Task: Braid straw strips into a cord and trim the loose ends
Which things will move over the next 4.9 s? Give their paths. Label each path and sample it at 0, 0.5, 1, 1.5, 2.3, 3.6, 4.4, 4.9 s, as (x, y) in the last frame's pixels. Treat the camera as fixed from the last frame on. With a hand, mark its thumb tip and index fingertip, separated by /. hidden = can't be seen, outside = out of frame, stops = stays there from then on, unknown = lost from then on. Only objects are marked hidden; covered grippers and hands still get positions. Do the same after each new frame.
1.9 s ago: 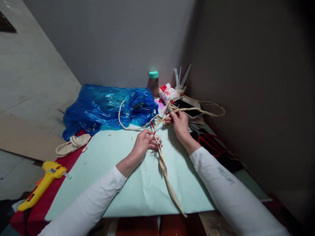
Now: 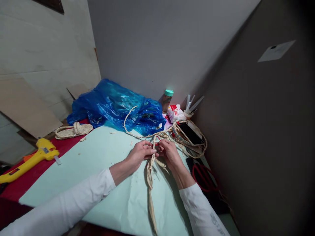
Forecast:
braided straw cord: (155, 141) (153, 137) (153, 136) (153, 137) (154, 135) (154, 138) (152, 137) (151, 136)
left hand: (158, 151)/(154, 148) (153, 141)/(155, 138) (154, 144)/(157, 149) (152, 139)/(154, 143) (153, 143)/(152, 141) (153, 144)/(153, 146) (150, 141)/(150, 144) (150, 140)/(150, 143)
right hand: (158, 143)/(160, 145) (156, 148)/(155, 150) (158, 140)/(156, 143) (157, 138)/(155, 140) (155, 143)/(153, 144) (156, 147)/(152, 151) (148, 142)/(149, 142) (147, 135)/(146, 134)

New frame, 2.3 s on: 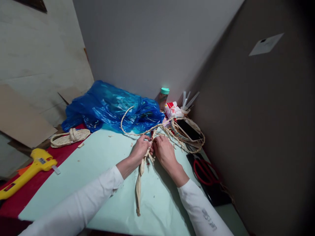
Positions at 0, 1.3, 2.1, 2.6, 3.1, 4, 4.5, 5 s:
braided straw cord: (153, 134) (153, 138) (151, 137) (150, 136) (151, 134) (151, 138) (153, 146) (157, 145)
left hand: (153, 142)/(152, 141) (153, 144)/(154, 146) (150, 141)/(150, 144) (150, 140)/(150, 143) (150, 140)/(149, 138) (151, 146)/(151, 143) (158, 161)/(156, 157) (155, 153)/(156, 153)
right hand: (155, 143)/(153, 144) (156, 146)/(153, 151) (148, 142)/(149, 142) (146, 135)/(146, 134) unknown

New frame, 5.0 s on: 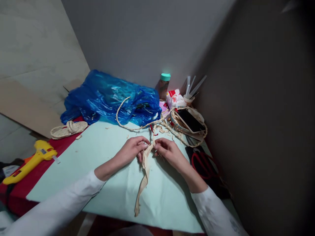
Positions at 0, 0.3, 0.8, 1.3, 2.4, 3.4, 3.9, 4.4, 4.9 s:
braided straw cord: (152, 138) (153, 139) (152, 137) (150, 138) (148, 137) (145, 135) (143, 133) (144, 132) (146, 136)
left hand: (149, 146)/(151, 146) (146, 141)/(148, 140) (135, 130)/(135, 129) (155, 144)/(151, 146) (149, 143)/(148, 146) (145, 141)/(145, 140) (144, 139)/(141, 138) (145, 138)/(143, 141) (147, 143)/(144, 146)
right hand: (154, 147)/(153, 146) (155, 146)/(152, 145) (155, 146)/(155, 144) (153, 147)/(153, 151) (151, 144)/(153, 149) (161, 135)/(159, 140) (134, 154)/(138, 144) (162, 142)/(164, 146) (156, 142)/(159, 148)

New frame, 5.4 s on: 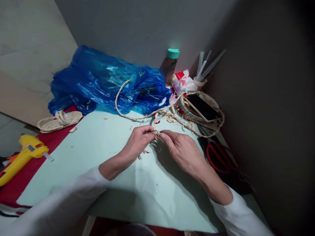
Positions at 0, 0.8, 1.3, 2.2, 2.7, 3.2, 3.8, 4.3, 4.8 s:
left hand: (157, 135)/(157, 138) (158, 134)/(159, 137) (162, 134)/(161, 136) (160, 134)/(155, 141) (160, 134)/(156, 139) (156, 134)/(155, 141) (153, 139)/(155, 145) (163, 153)/(162, 152) (163, 135)/(160, 137)
right hand: (162, 134)/(164, 144) (162, 135)/(164, 148) (163, 135)/(161, 139) (162, 138)/(161, 144) (160, 143)/(157, 145) (156, 134)/(159, 148) (159, 135)/(161, 146) (157, 135)/(153, 141) (158, 135)/(160, 146)

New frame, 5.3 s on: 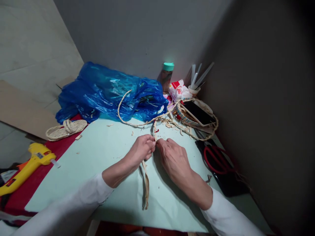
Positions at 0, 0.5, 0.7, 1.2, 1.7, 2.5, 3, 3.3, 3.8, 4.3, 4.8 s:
left hand: (158, 142)/(156, 144) (157, 145)/(156, 147) (158, 143)/(157, 146) (157, 141)/(156, 142) (153, 147)/(156, 145) (154, 137)/(155, 138) (160, 145)/(156, 147) (159, 148)/(151, 151) (160, 145)/(153, 149) (159, 145)/(155, 153) (154, 149)/(152, 161)
right hand: (163, 149)/(159, 150) (164, 155)/(161, 158) (158, 157)/(155, 162) (159, 139)/(158, 148) (158, 143)/(161, 154) (157, 143)/(159, 151) (159, 147)/(159, 148) (165, 152)/(163, 153) (163, 162)/(156, 159) (160, 143)/(159, 151) (156, 144)/(159, 158)

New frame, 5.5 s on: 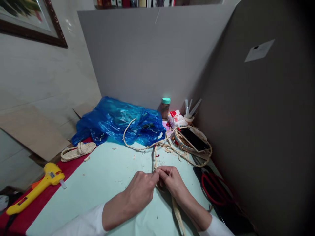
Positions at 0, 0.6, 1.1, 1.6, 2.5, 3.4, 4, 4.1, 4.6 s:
left hand: (151, 180)/(158, 183) (145, 151)/(140, 158) (139, 135)/(141, 139) (147, 124)/(146, 119) (157, 125)/(157, 118) (151, 126)/(150, 121) (150, 128)/(149, 123) (150, 127)/(150, 123) (148, 130)/(148, 125)

